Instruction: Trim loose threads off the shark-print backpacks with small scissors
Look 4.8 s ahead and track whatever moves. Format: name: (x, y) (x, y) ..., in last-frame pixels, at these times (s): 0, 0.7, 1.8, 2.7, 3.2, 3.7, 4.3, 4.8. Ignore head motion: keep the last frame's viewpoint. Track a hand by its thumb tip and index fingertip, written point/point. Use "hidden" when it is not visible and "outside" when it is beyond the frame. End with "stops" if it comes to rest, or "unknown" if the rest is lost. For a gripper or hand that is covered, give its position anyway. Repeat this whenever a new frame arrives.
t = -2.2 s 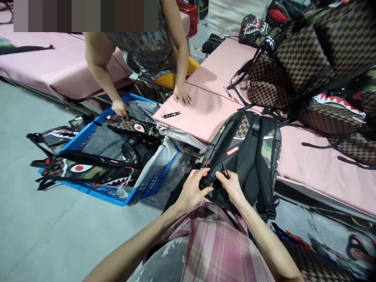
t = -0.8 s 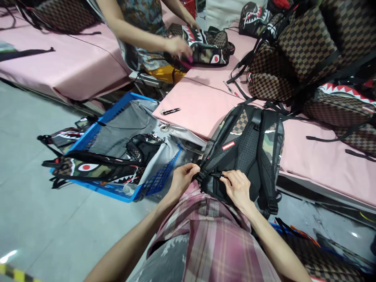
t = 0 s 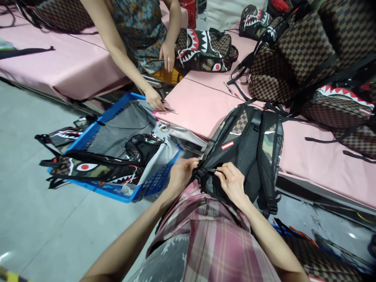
black-backed camo and checkered shark backpack: (244, 155) (244, 156) (249, 161) stops
small black thread snips: (214, 170) (212, 172) (250, 152) (228, 154) (224, 153) (226, 152) (226, 154) (230, 158)
left hand: (197, 164)/(199, 162) (206, 170)/(205, 173) (216, 138)/(218, 141) (220, 141)/(222, 146) (222, 142)/(221, 148) (225, 143)/(221, 149) (227, 145)/(220, 153) (228, 146)/(222, 155)
right hand: (217, 171)/(217, 170) (214, 174)/(213, 172) (243, 153)/(245, 148) (231, 156)/(229, 155) (228, 156)/(227, 156) (232, 153)/(230, 151) (230, 156)/(228, 154) (229, 160)/(229, 158)

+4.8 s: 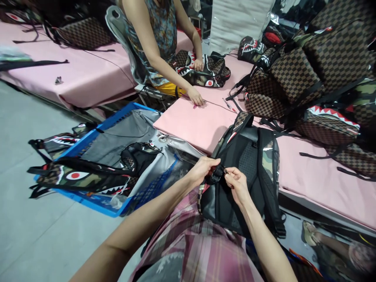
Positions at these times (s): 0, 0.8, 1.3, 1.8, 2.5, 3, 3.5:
small black thread snips: (226, 172) (232, 177) (228, 177) (214, 185) (223, 170) (228, 188) (225, 186)
left hand: (224, 161)/(218, 169) (221, 161)/(218, 168) (222, 161)/(218, 168) (221, 160)/(218, 167) (209, 167)/(210, 164) (212, 179)/(210, 183) (213, 181)/(213, 184)
right hand: (225, 175)/(225, 173) (228, 176)/(227, 173) (225, 177)/(225, 173) (213, 186)/(209, 185) (213, 169)/(214, 175) (228, 189)/(228, 186) (225, 186)/(222, 187)

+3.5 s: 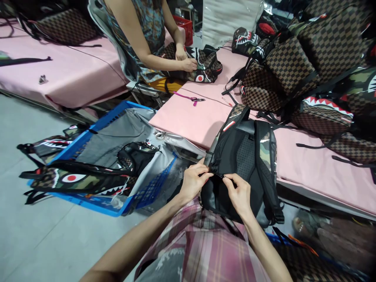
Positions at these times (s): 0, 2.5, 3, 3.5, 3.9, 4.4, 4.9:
black-backed camo and checkered shark backpack: (241, 166) hidden hidden (252, 171) (253, 172) (249, 176) (246, 173)
small black thread snips: (225, 178) (243, 167) (283, 186) (226, 175) (231, 178) (237, 186) (214, 183)
right hand: (225, 178)/(222, 179) (234, 163)/(230, 171) (280, 187)/(275, 176) (234, 171)/(233, 171) (234, 175)/(232, 173) (228, 180)/(227, 179) (220, 182)/(217, 177)

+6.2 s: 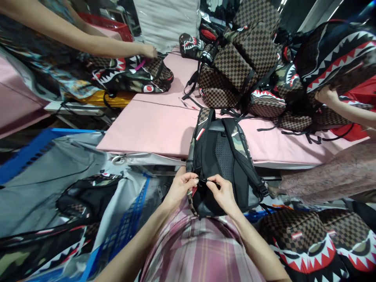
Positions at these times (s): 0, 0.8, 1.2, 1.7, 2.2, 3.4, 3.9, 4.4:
black-backed camo and checkered shark backpack: (223, 163) (217, 170) (235, 156) (238, 152) (240, 160) (231, 164) stops
small black thread snips: (207, 181) (265, 193) (275, 186) (280, 176) (292, 177) (280, 169) stops
left hand: (199, 181)/(197, 181) (224, 178)/(220, 176) (269, 165)/(257, 172) (275, 165)/(265, 168) (274, 160)/(265, 162) (267, 161)/(266, 165) stops
right hand: (207, 182)/(206, 184) (260, 191)/(258, 188) (265, 181)/(263, 177) (275, 173)/(272, 172) (288, 176)/(286, 177) (283, 171)/(280, 166) stops

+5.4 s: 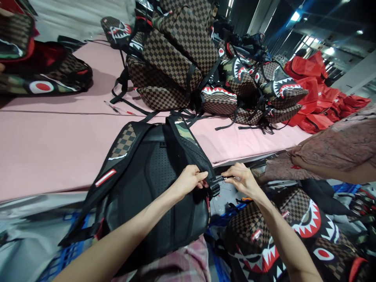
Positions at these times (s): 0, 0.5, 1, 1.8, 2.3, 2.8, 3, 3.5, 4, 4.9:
black-backed camo and checkered shark backpack: (153, 188) (152, 187) (151, 188) (148, 192) (142, 196) (151, 189) stops
small black thread snips: (220, 179) (223, 176) (221, 178) (178, 212) (202, 211) (225, 181) (218, 181) (213, 177) (209, 180) (209, 179)
left hand: (210, 174)/(208, 181) (210, 175)/(208, 182) (209, 176)/(208, 183) (163, 191)/(156, 187) (187, 172)/(187, 172) (192, 168)/(191, 173) (193, 169)/(192, 173) stops
right hand: (223, 182)/(221, 176) (220, 182)/(216, 176) (218, 184)/(215, 179) (177, 210)/(170, 205) (199, 205)/(195, 197) (222, 182)/(222, 177) (216, 182)/(216, 177) (212, 179)/(212, 175) (208, 183)/(208, 178) (208, 183)/(207, 176)

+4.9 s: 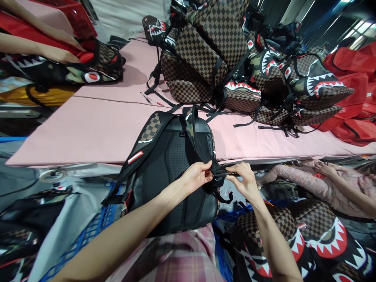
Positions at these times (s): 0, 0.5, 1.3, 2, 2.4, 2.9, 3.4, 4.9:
small black thread snips: (227, 173) (229, 172) (231, 172) (226, 177) (243, 170) (233, 172) (230, 170) (243, 166)
left hand: (213, 162)/(213, 165) (212, 162)/(212, 165) (213, 162)/(213, 165) (222, 160)/(217, 168) (214, 162)/(208, 166) (213, 163)/(208, 165) (214, 163)/(210, 167) (218, 163)/(215, 166)
right hand: (226, 177)/(225, 170) (229, 176)/(228, 170) (229, 174)/(228, 170) (224, 176)/(222, 178) (236, 171)/(238, 164) (231, 174)/(233, 171) (229, 173)/(230, 170) (236, 171)/(237, 166)

